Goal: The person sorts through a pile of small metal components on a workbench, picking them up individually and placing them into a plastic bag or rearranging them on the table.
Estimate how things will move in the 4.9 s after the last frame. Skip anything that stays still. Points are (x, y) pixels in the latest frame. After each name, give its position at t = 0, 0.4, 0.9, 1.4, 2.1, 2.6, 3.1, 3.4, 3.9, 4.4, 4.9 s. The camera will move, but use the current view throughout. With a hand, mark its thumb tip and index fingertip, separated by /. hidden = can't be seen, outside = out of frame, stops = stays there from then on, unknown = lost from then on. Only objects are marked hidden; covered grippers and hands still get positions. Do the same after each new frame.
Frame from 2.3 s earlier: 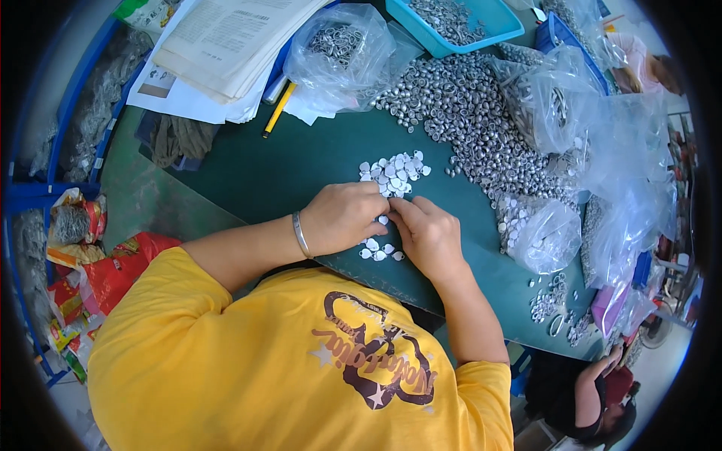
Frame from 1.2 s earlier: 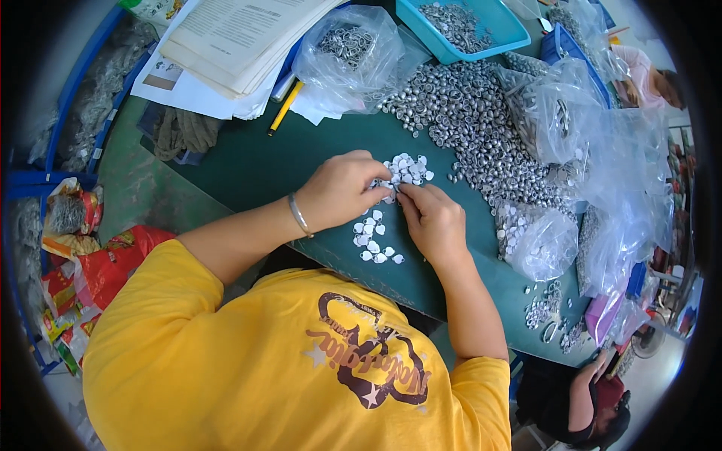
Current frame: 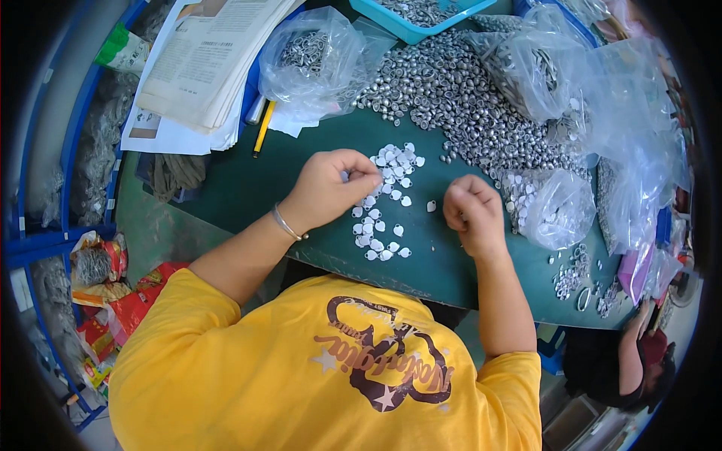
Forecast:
handful of silver heart charms: (345, 176) (363, 181) hidden hidden hidden hidden hidden (320, 163) hidden hidden hidden
left hand: (373, 174)/(372, 171) (385, 185)/(384, 183) (393, 202)/(396, 195) (368, 198)/(371, 185) (373, 193)/(372, 179) (363, 197)/(362, 186) (371, 186)/(368, 181) (344, 164)/(343, 163) (354, 179)/(346, 174) (361, 189)/(357, 176) (351, 165)/(353, 163)
right hand: (452, 192)/(451, 202) (426, 210)/(437, 204) (435, 209)/(432, 210) (413, 205)/(418, 199) (395, 193)/(394, 185) (389, 185)/(388, 176) (385, 168)/(383, 158) (392, 166)/(386, 156) (381, 167)/(377, 156) (387, 175)/(384, 164) (433, 173)/(431, 176)

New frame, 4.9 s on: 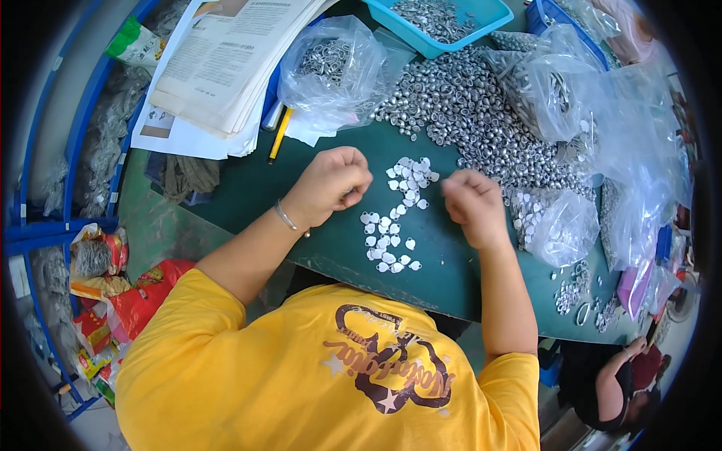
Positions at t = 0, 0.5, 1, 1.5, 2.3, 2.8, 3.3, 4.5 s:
handful of silver heart charms: hidden (365, 185) hidden hidden hidden (382, 187) (462, 222) hidden
handful of silver heart charms: hidden (462, 201) (464, 203) (474, 221) (469, 220) (438, 224) (464, 223) hidden
left hand: (368, 178)/(370, 176) (382, 172)/(385, 177) (399, 189)/(399, 180) (400, 190)/(396, 178) (412, 216)/(413, 207) (390, 164)/(399, 173) (474, 229)/(489, 216) (380, 204)/(384, 201)
right hand: (447, 189)/(444, 192) (433, 196)/(431, 194) (438, 199)/(432, 199) (462, 200)/(461, 202) (443, 219)/(454, 215) (426, 223)/(430, 218) (479, 188)/(460, 190) (436, 230)/(434, 222)

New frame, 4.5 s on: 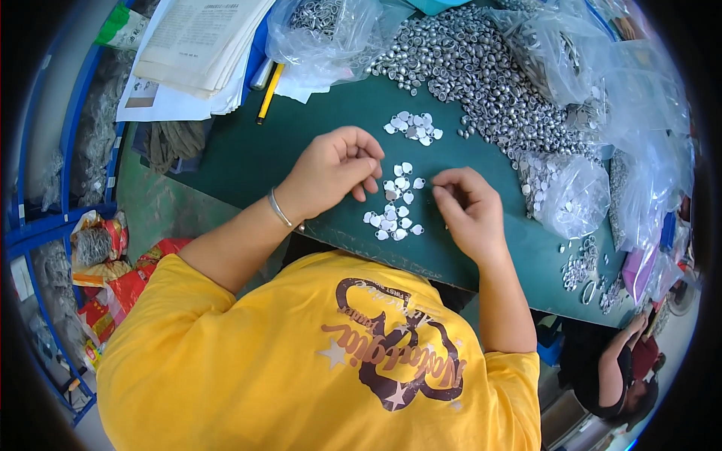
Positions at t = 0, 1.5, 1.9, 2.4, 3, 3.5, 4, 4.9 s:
handful of silver heart charms: hidden hidden (383, 180) hidden hidden (393, 198) (369, 191) hidden
handful of silver heart charms: hidden hidden hidden hidden hidden (454, 218) (456, 195) hidden
left hand: (377, 163)/(381, 160) (399, 190)/(396, 178) (397, 188)/(395, 180) (403, 202)/(400, 193) (384, 199)/(381, 189) (395, 205)/(395, 193) (388, 173)/(388, 171) (392, 192)/(389, 179)
right hand: (438, 193)/(436, 184) (426, 178)/(426, 169) (421, 186)/(420, 177) (439, 208)/(444, 205) (422, 232)/(425, 223) (432, 223)/(430, 215) (434, 201)/(432, 200) (421, 192)/(423, 188)

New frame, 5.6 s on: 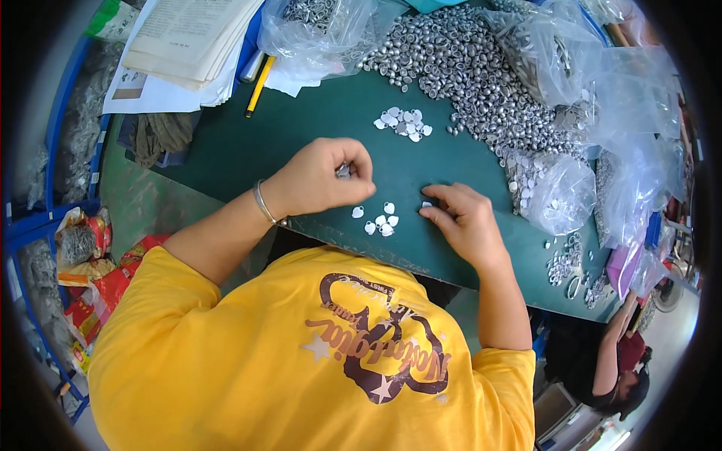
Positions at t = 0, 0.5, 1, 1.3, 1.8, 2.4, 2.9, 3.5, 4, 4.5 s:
handful of silver heart charms: (343, 171) hidden hidden hidden (388, 201) (363, 189) hidden hidden hidden hidden
left hand: (371, 192)/(364, 181) (355, 208)/(355, 202) (367, 236)/(367, 220) (369, 216)/(367, 207) (386, 208)/(389, 196) (384, 209)/(383, 200) (468, 237)/(474, 233) (371, 108)/(389, 92) (388, 187)/(392, 183) (413, 188)/(417, 178)
right hand: (429, 210)/(432, 195) (393, 214)/(391, 201) (441, 206)/(437, 207) (398, 226)/(398, 220) (468, 204)/(456, 193) (449, 197)/(441, 208) (479, 190)/(457, 184) (534, 171)/(534, 158) (449, 192)/(449, 180) (457, 196)/(461, 190)

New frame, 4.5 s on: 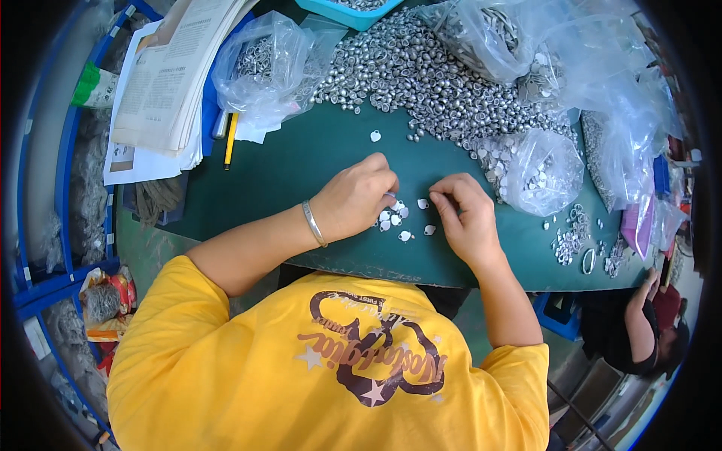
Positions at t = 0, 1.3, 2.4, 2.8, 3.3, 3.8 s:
small cluster of silver heart charms: (396, 215) (396, 215) (395, 216) (386, 220) (354, 191) (343, 185)
left hand: (390, 201)/(391, 191) (371, 140)/(369, 131) (382, 216)/(381, 206) (386, 226)/(385, 210) (375, 205)/(372, 192) (364, 198)/(367, 183)
right hand: (434, 199)/(437, 193) (433, 241)/(435, 234) (416, 203)/(417, 196) (418, 211)/(420, 206) (420, 222)/(419, 218) (399, 217)/(399, 205)

